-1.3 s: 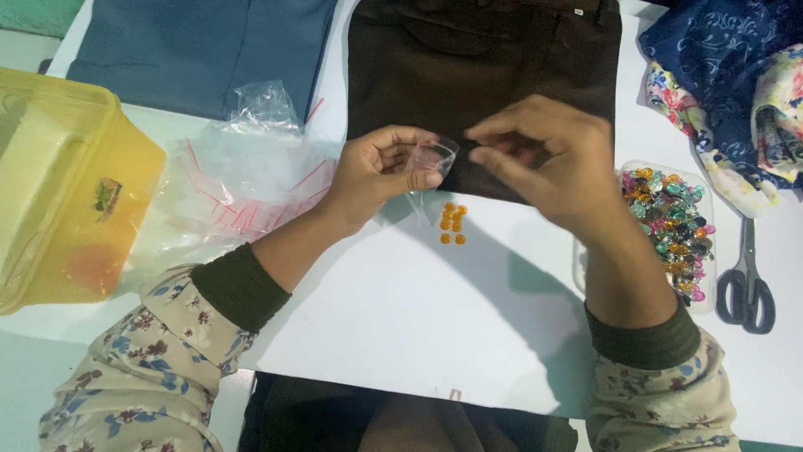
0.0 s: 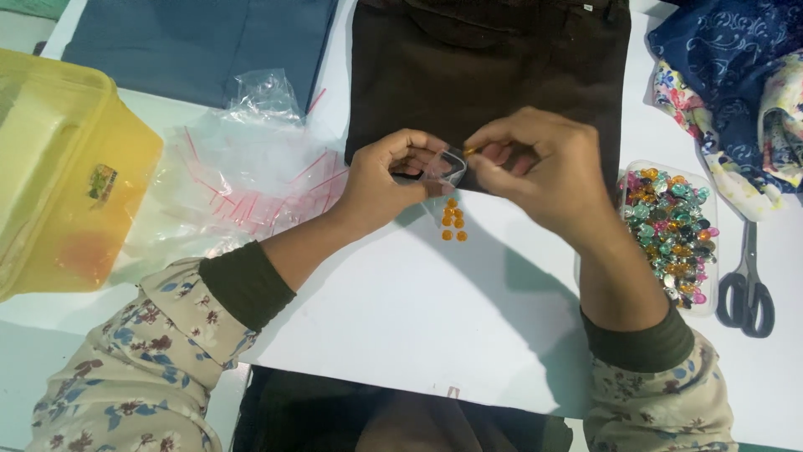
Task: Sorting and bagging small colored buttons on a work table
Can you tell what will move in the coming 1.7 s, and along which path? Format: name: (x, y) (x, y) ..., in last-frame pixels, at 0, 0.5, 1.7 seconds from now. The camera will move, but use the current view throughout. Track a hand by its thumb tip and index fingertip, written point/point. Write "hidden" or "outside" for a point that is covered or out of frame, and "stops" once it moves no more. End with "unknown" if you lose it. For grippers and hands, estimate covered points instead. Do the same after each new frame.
small orange button: (452, 203) (452, 203) (456, 156)
right hand: (466, 161)/(470, 142) (468, 202)/(467, 195) (462, 166)/(465, 145)

